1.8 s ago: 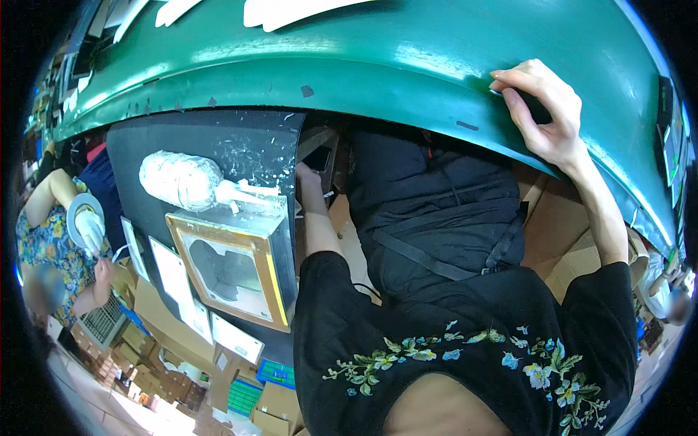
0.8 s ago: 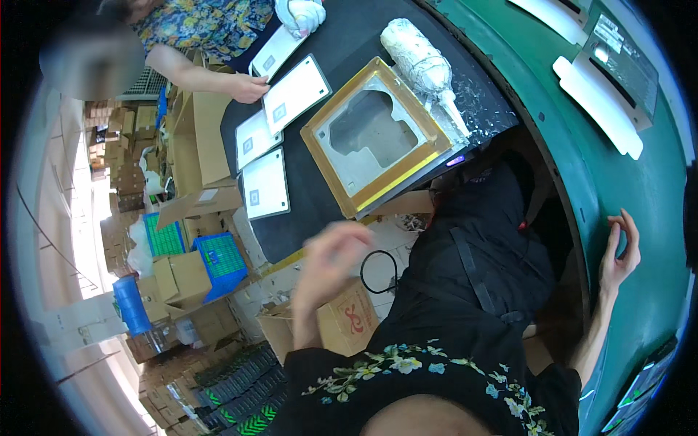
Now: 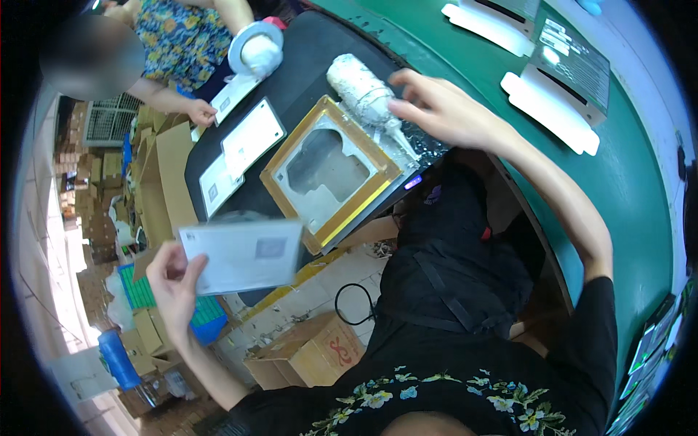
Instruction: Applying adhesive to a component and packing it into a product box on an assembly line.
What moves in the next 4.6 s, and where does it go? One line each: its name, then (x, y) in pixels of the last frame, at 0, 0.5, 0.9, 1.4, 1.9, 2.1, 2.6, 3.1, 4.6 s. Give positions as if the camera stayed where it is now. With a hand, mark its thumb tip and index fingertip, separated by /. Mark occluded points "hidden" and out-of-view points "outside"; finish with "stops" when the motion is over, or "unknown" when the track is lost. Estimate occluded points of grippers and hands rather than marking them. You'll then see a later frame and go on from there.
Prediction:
white glue bottle: (363, 93) (366, 77) (288, 83) (295, 97) (317, 66) (341, 62) (378, 85) (379, 101) (379, 101)
white-backed plastic mouse tray: (240, 256) (313, 182) (327, 185) (327, 187) (327, 179) (324, 176) (274, 203) (524, 223) hidden
black and green product box: (567, 71) (567, 71) (567, 71) (567, 71) (567, 71) (567, 71) (567, 71) (611, 131) (647, 191)
left hand: (199, 258)/(192, 256) (271, 196)/(270, 200) (280, 196)/(287, 197) (279, 196)/(286, 199) (281, 196)/(287, 197) (281, 195)/(287, 188) (245, 234)/(230, 212) (481, 219)/(471, 175) (612, 186)/(615, 169)
right hand: (394, 107)/(400, 85) (347, 67)/(361, 71) (295, 92)/(291, 54) (295, 119)/(291, 86) (319, 88)/(316, 55) (339, 89)/(334, 50) (358, 91)/(373, 77) (593, 79)/(591, 65) (667, 192)/(664, 174)

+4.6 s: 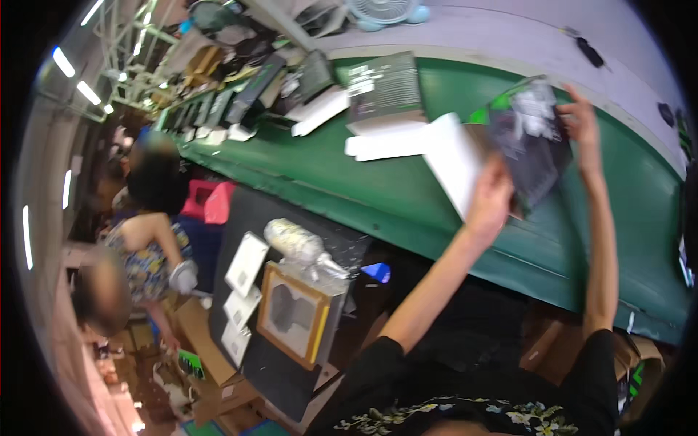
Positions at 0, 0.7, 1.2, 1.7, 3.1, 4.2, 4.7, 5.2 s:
white glue bottle: (297, 243) (297, 243) (297, 243) (297, 243) (287, 232) (234, 281) (232, 254) (242, 235)
white-backed plastic mouse tray: (246, 263) (246, 263) (246, 263) (246, 263) (231, 279) (254, 314) (254, 314) (260, 309)
black and green product box: (529, 142) (545, 192) (540, 175) (621, 186) stops
left hand: (502, 169)/(500, 148) (556, 207)/(559, 178) (550, 230)/(552, 205) (252, 264)/(261, 249) (213, 287)/(204, 284) (268, 356)/(273, 346) (266, 351)/(270, 340) (255, 331)/(259, 322)
right hand: (565, 106)/(556, 91) (579, 130)/(570, 113) (504, 169)/(504, 157) (540, 133)/(537, 117) (286, 238)/(292, 202) (237, 301)/(224, 270) (235, 266)/(230, 248) (244, 247)/(238, 225)

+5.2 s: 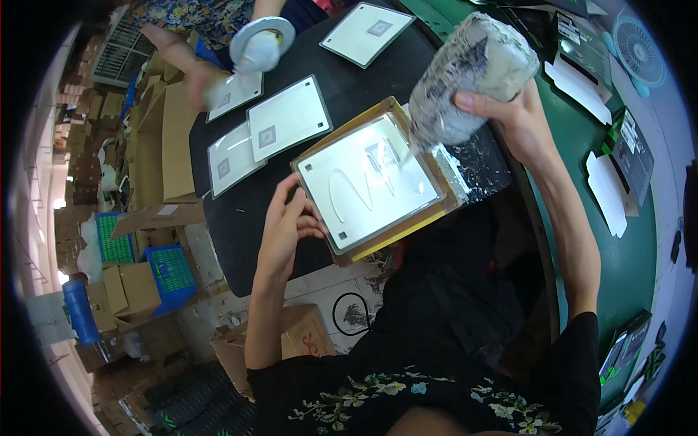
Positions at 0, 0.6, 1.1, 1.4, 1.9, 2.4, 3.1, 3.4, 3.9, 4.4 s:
white glue bottle: (471, 82) (436, 111) (430, 116) stops
white-backed plastic mouse tray: (369, 182) (372, 185) (589, 248) (588, 235) (603, 239) hidden hidden hidden hidden hidden
white-backed plastic mouse tray: (288, 118) (288, 118) (288, 118) (288, 118) (288, 118) (288, 118) (288, 118) (288, 118) (288, 118) (277, 140)
black and green product box: (629, 161) (629, 161) (624, 211) (625, 250) (633, 258) (635, 308) (633, 292) (618, 277) (630, 347) (630, 347)
black and green product box: (583, 54) (583, 54) (583, 54) (583, 54) (583, 54) (583, 54) (583, 54) (583, 54) (583, 54) (619, 165)
left hand: (303, 192)/(308, 178) (278, 210)/(249, 178) (555, 230)/(553, 196) (566, 206)/(562, 175) (609, 235)/(609, 208) (603, 293)/(617, 284) (584, 301)/(605, 292) (570, 304)/(588, 296) (320, 120)/(343, 113) (288, 119)/(299, 106)
right hand: (459, 97)/(456, 60) (424, 94)/(441, 92) (637, 195)/(642, 185) (643, 248)/(646, 238) (646, 248)/(646, 237) (674, 283)/(655, 268) (625, 250)/(641, 242) (601, 250)/(608, 243) (635, 204)/(638, 193) (603, 201)/(619, 191)

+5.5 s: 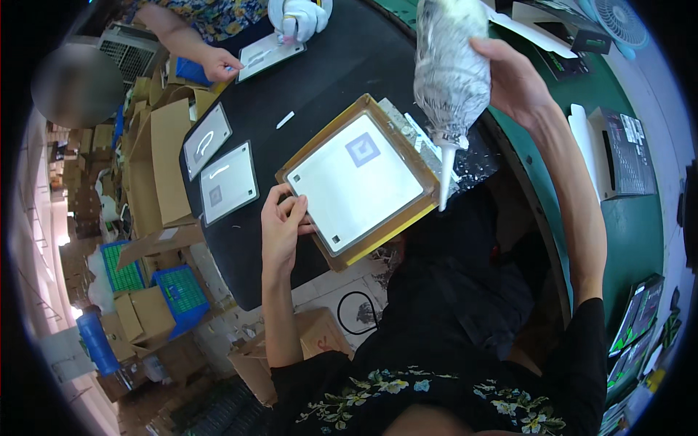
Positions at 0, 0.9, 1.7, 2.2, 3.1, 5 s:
white glue bottle: (450, 71) (407, 68) (423, 81) (416, 99) stops
white-backed plastic mouse tray: (354, 183) (351, 186) (271, 181) (476, 224) (571, 211) hidden
black and green product box: (622, 153) (622, 153) (622, 153) (622, 153) (613, 218) (621, 282)
left hand: (302, 195)/(300, 189) (300, 193)/(299, 184) (249, 220)/(236, 194) (461, 227)/(447, 182) (579, 204)/(573, 178) (575, 306)/(584, 302)
right hand: (461, 47)/(432, 47) (394, 90)/(391, 47) (403, 67)/(414, 55) (610, 107)/(610, 91) (653, 225)/(651, 221) (629, 251)/(634, 246)

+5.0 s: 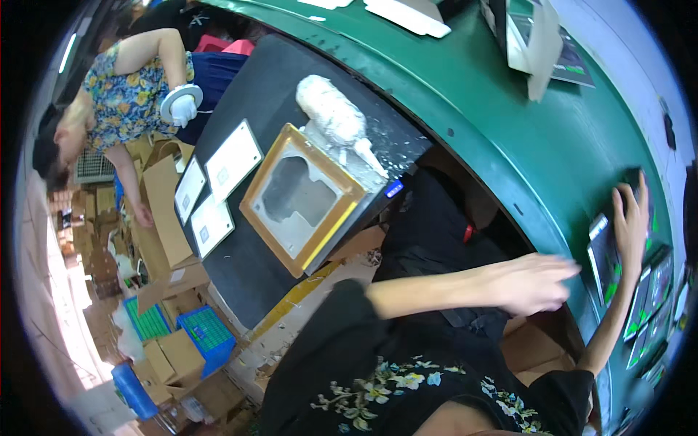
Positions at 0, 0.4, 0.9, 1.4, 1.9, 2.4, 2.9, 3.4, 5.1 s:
white glue bottle: (333, 112) (333, 112) (333, 112) (333, 112) (321, 84) (249, 132) (286, 118) (312, 89) (331, 110)
white-backed plastic mouse tray: (233, 159) (236, 168) (214, 169) (283, 207) (299, 203) (301, 205) (298, 210) (287, 212) hidden
black and green product box: (622, 234) (630, 268) stops
black and green product box: (529, 41) (529, 41) (566, 49) (536, 97) (536, 97) (536, 97) (536, 97) (536, 97) (633, 159)
left hand: (555, 278)/(567, 271) (240, 162)/(256, 150) (193, 161)/(189, 158) (238, 223)/(241, 226) (262, 224)/(266, 223) (260, 221)/(265, 221) (259, 224)/(263, 220) (249, 233)/(242, 216) (603, 158)/(604, 134)
right hand: (622, 197)/(627, 190) (530, 89)/(521, 51) (586, 73)/(587, 53) (449, 73)/(458, 53) (311, 78)/(320, 85) (250, 167)/(243, 127) (284, 134)/(280, 97) (301, 93)/(320, 52) (653, 142)/(646, 121)

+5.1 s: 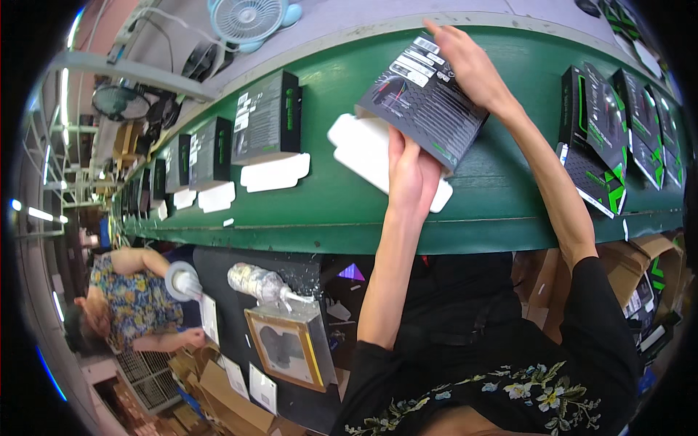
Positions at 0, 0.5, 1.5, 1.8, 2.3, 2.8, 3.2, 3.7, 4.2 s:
black and green product box: (428, 100) (440, 149) (511, 162) (517, 153) stops
left hand: (421, 127)/(408, 101) (460, 165)/(454, 129) (374, 412)/(351, 392) (309, 415)/(297, 400) (356, 285)/(342, 279) (362, 276)/(348, 271) (360, 277)/(346, 273) (370, 305)/(355, 297) (348, 391)/(347, 374)
right hand: (445, 37)/(429, 26) (471, 34)/(465, 70) (464, 105)/(453, 84) (390, 221)/(375, 206) (398, 222)/(385, 204) (399, 223)/(384, 202) (399, 226)/(381, 204) outside outside

